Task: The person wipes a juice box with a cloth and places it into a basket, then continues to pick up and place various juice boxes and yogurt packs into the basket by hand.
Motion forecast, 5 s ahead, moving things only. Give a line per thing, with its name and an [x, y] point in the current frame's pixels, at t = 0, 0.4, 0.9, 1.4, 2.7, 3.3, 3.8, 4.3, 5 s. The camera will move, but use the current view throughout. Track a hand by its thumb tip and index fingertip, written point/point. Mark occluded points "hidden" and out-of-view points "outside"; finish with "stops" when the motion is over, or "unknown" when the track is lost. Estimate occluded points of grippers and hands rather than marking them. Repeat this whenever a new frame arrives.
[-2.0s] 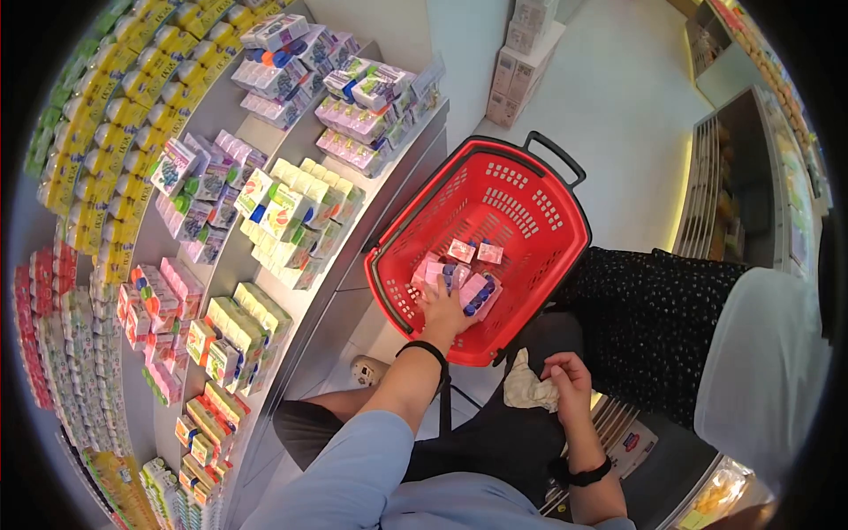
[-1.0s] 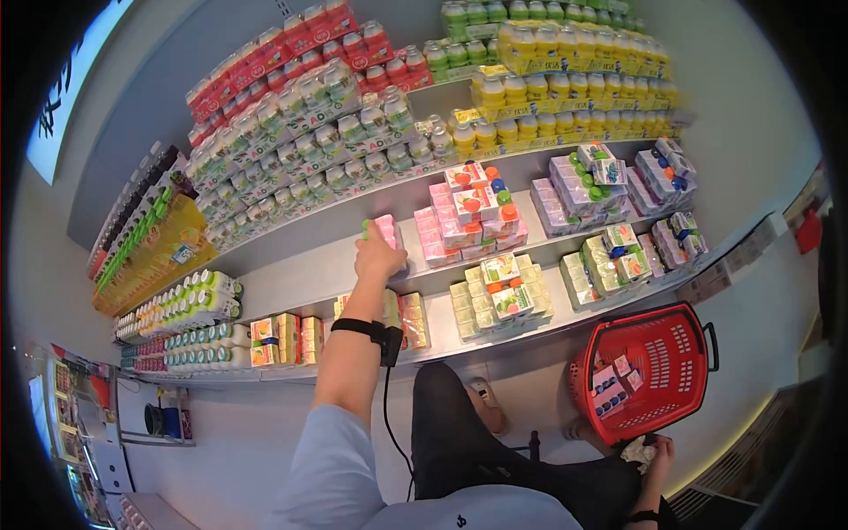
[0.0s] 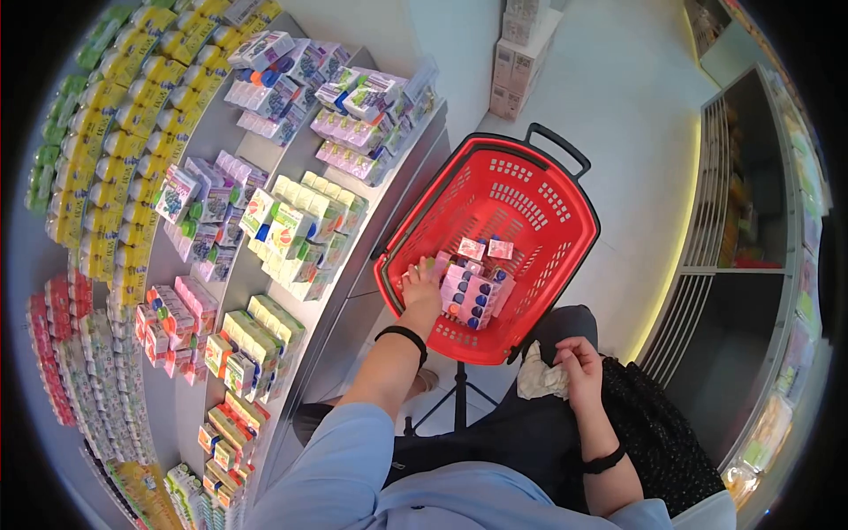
bunch of pink yogurt packs with orange and green caps: [174, 315] [174, 315] [174, 315] [174, 315] [174, 315] [174, 315] [167, 322] [161, 328] [476, 258]
left hand: [436, 290]/[436, 269] [219, 360]/[190, 342] [168, 346]/[130, 323] [150, 350]/[117, 321] [188, 344]/[142, 327] [179, 348]/[151, 338] unknown
right hand: [562, 352]/[558, 347] [556, 348]/[552, 348] [551, 347]/[548, 348] [547, 358]/[544, 355] [546, 339]/[543, 340] [548, 325]/[547, 326] unknown

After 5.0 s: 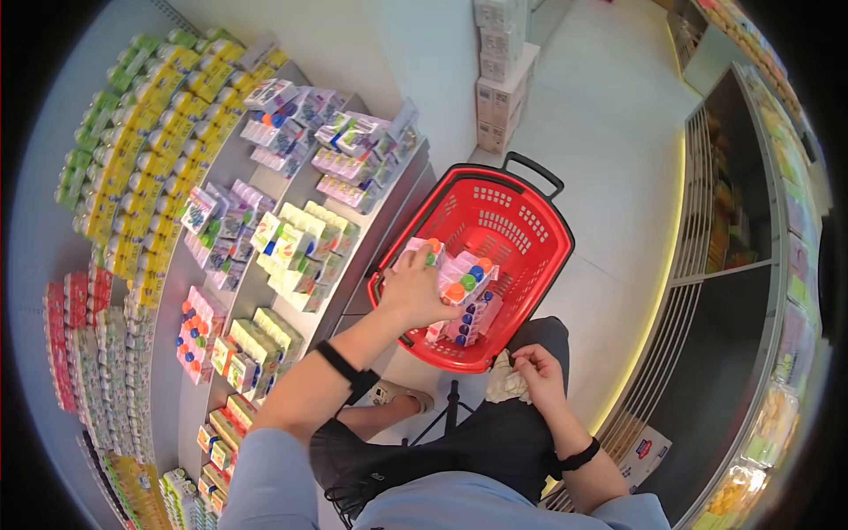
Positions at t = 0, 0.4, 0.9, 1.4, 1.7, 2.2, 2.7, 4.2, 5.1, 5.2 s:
crumpled white cloth: [505, 382] [524, 367] [516, 382] [506, 385] [512, 388] [508, 388] [507, 380] [493, 387] [511, 385] [511, 384]
bunch of pink yogurt packs with orange and green caps: [450, 273] [483, 282] hidden hidden hidden hidden hidden hidden hidden hidden
bunch of pink yogurt packs with multicolored caps: [196, 334] [196, 334] [196, 334] [196, 334] [196, 345] [195, 351] [196, 346] [144, 344] [427, 288] [427, 288]
left hand: [454, 312]/[428, 276] [505, 311]/[494, 280] [453, 310]/[448, 285] [210, 372]/[176, 330] [210, 370]/[173, 332] [203, 381]/[171, 335] [206, 376]/[170, 338] [155, 380]/[112, 352] [391, 352]/[392, 333] [280, 351]/[276, 339]
right hand: [517, 360]/[514, 358] [540, 357]/[536, 355] [542, 352]/[538, 353] [524, 357]/[519, 357] [530, 365]/[526, 365] [523, 365]/[520, 365] [519, 356]/[516, 357] [507, 363]/[502, 363] [531, 358]/[526, 356] [535, 356]/[529, 355]

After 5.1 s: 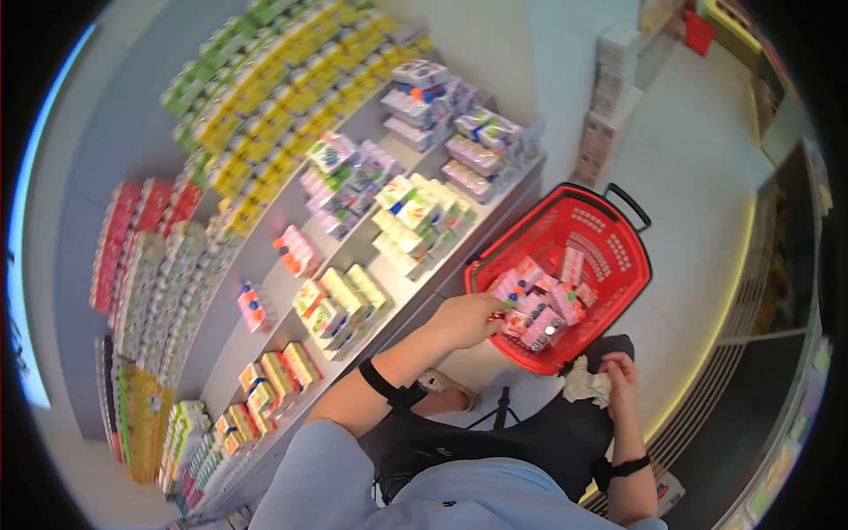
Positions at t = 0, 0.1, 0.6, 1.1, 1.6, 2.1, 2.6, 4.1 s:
pink yogurt pack with blue and orange caps: [254, 307] [254, 307] [255, 298] [499, 314] [508, 294] [508, 294] [508, 294] hidden
pink yogurt pack with orange caps: [295, 250] [295, 250] [295, 250] [295, 250] [295, 250] [297, 247] [399, 282] [524, 378]
left hand: [498, 325]/[501, 310] [409, 294]/[404, 283] [261, 302]/[239, 307] [492, 343]/[476, 313] [525, 343]/[519, 331] [313, 251]/[273, 248] [381, 302]/[368, 278] [346, 200]/[328, 186]

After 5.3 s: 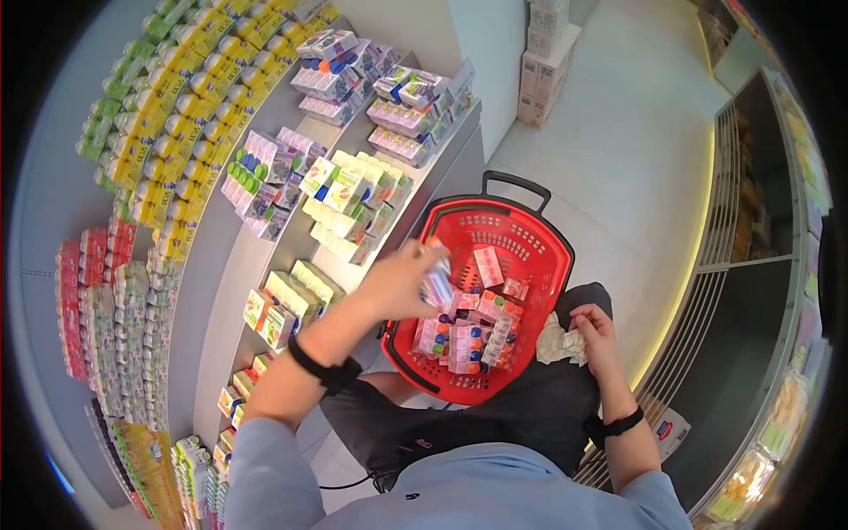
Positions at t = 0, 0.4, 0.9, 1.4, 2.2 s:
blueberry juice box bundle: [437, 281] [469, 324] hidden hidden hidden
left hand: [430, 311]/[444, 254] [474, 332]/[471, 308] [280, 182]/[261, 173] [285, 180]/[250, 141] [266, 192]/[272, 163]

